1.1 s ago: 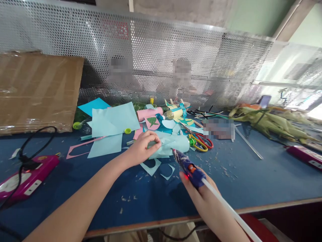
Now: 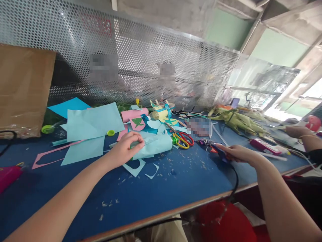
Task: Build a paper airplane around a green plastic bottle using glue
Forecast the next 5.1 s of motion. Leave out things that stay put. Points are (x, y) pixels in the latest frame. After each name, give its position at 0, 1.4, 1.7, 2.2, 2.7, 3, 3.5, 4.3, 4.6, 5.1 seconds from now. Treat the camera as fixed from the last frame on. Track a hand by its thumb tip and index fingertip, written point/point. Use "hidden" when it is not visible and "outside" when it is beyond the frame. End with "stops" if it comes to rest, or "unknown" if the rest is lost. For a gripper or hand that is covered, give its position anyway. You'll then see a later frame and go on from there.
rounded light blue paper wing: (154, 124) (154, 124) (154, 124) (154, 124) (154, 124) (154, 124) (154, 124) (162, 146) (157, 158) (163, 164)
left hand: (146, 142)/(142, 148) (146, 155)/(142, 143) (146, 154)/(142, 142) (144, 150)/(143, 141) (147, 149)/(145, 137) (147, 148)/(145, 136) (147, 150)/(145, 135) (146, 158)/(148, 137) (147, 161)/(150, 139) (145, 161)/(149, 132)
right hand: (216, 146)/(229, 155) (159, 147)/(157, 148) (159, 147)/(157, 148) (158, 146)/(156, 148) (158, 145)/(157, 148) (157, 146)/(157, 149) (160, 127)/(161, 124) (175, 148)/(171, 148) (172, 161)/(162, 162) (179, 165)/(161, 157)

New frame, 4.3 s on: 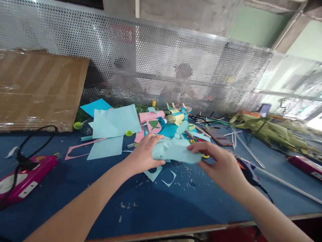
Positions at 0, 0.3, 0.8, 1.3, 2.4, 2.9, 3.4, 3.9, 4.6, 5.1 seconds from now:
blue hot glue gun: (248, 169) (248, 169) (248, 169) (248, 169) (248, 169) (248, 169) (247, 165) (247, 160) (213, 178) (195, 174)
green bottle wrapped in light blue paper: (170, 147) (174, 149) (174, 149) (175, 150) (174, 149) (173, 148) (174, 148) (175, 149) stops
rounded light blue paper wing: (184, 153) (177, 164) (184, 172) (181, 170) (178, 165) (179, 160) (174, 140) (172, 139) (171, 135) (171, 138)
left hand: (163, 162)/(166, 140) (164, 165)/(168, 142) (163, 165)/(168, 135) (165, 165)/(171, 137) (167, 157)/(170, 137) (165, 164)/(169, 157) (169, 150)/(165, 154) (171, 150)/(165, 155) stops
right hand: (199, 155)/(194, 155) (194, 169)/(183, 169) (201, 174)/(181, 163) (198, 176)/(179, 162) (183, 173)/(175, 158) (182, 168)/(174, 157) (245, 159)/(255, 174) (242, 161)/(251, 178) (199, 183)/(196, 184) (191, 182)/(190, 180)

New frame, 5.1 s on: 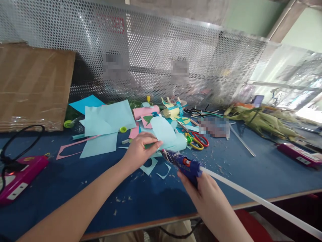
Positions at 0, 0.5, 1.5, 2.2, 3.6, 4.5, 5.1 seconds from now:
blue hot glue gun: (187, 165) (185, 161) (186, 159) (184, 156) (199, 151) (247, 156) (243, 160)
rounded light blue paper wing: (164, 132) (163, 132) (163, 130) (162, 130) (162, 132) (169, 134) (171, 138)
left hand: (163, 143)/(160, 151) (162, 143)/(160, 151) (161, 142)/(159, 150) (159, 139)/(157, 147) (158, 138)/(158, 147) (161, 142)/(161, 146) (162, 143)/(164, 145)
right hand: (183, 173)/(183, 172) (181, 171)/(182, 162) (185, 170)/(182, 162) (184, 165)/(182, 157) (195, 158)/(197, 157) (240, 150)/(250, 166) (174, 148)/(172, 134)

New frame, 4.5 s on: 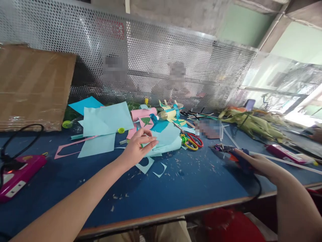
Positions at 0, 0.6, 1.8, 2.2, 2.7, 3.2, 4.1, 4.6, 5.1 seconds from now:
rounded light blue paper wing: (165, 134) (167, 138) (170, 147) (172, 148) (170, 150) (170, 156) (170, 153) (169, 161) (169, 160)
left hand: (157, 142)/(158, 146) (158, 143)/(160, 145) (155, 149)/(156, 148) (156, 151)/(158, 145) (156, 150)/(157, 147) stops
right hand: (232, 151)/(241, 165) (170, 148)/(168, 134) (171, 148)/(164, 146) (172, 145)/(165, 146) (171, 147)/(164, 147) (178, 147)/(168, 146) (177, 148)/(168, 147) (177, 147)/(163, 148) (176, 146)/(166, 147)

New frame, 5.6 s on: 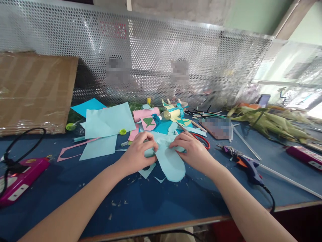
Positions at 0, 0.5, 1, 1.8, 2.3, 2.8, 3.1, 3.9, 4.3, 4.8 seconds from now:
rounded light blue paper wing: (171, 164) (170, 166) (170, 165) (168, 159) (173, 163) (172, 165) (172, 165) (167, 164) (166, 162) (166, 158)
left hand: (155, 152)/(154, 153) (154, 152)/(155, 153) (154, 152)/(154, 152) (157, 155)/(152, 133) (157, 154)/(155, 132) (156, 154)/(155, 133) (157, 154)/(156, 133) (156, 155)/(153, 133) (151, 151)/(155, 151) (151, 150)/(153, 152)
right hand: (176, 147)/(170, 150) (176, 147)/(171, 149) (176, 148)/(173, 149) (177, 151)/(167, 143) (174, 154)/(161, 147) (174, 153)/(159, 148) (174, 153)/(159, 149) (174, 146)/(167, 146) stops

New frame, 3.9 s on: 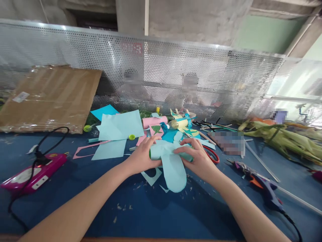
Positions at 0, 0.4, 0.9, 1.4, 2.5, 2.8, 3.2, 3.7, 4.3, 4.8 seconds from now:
green bottle wrapped in light blue paper: (170, 151) (170, 151) (170, 150) (171, 151) (172, 148) (170, 151) (166, 156) (166, 158) (166, 161) (166, 161)
rounded light blue paper wing: (174, 172) (173, 170) (173, 166) (172, 167) (171, 175) (169, 177) (166, 186) (165, 188) (166, 192) (166, 192)
left hand: (163, 161)/(162, 140) (159, 157)/(163, 157) (159, 156)/(161, 158) (160, 156)/(161, 158) (159, 160)/(161, 132) (156, 147)/(154, 131) (157, 143)/(153, 140) (157, 147)/(153, 141) stops
right hand: (182, 155)/(175, 154) (181, 155)/(175, 155) (181, 154)/(175, 154) (182, 154)/(176, 154) (187, 156)/(183, 138) (187, 159)/(182, 141) (182, 168)/(178, 146) (167, 144)/(175, 152) (167, 150)/(171, 152) (168, 151)/(170, 153)

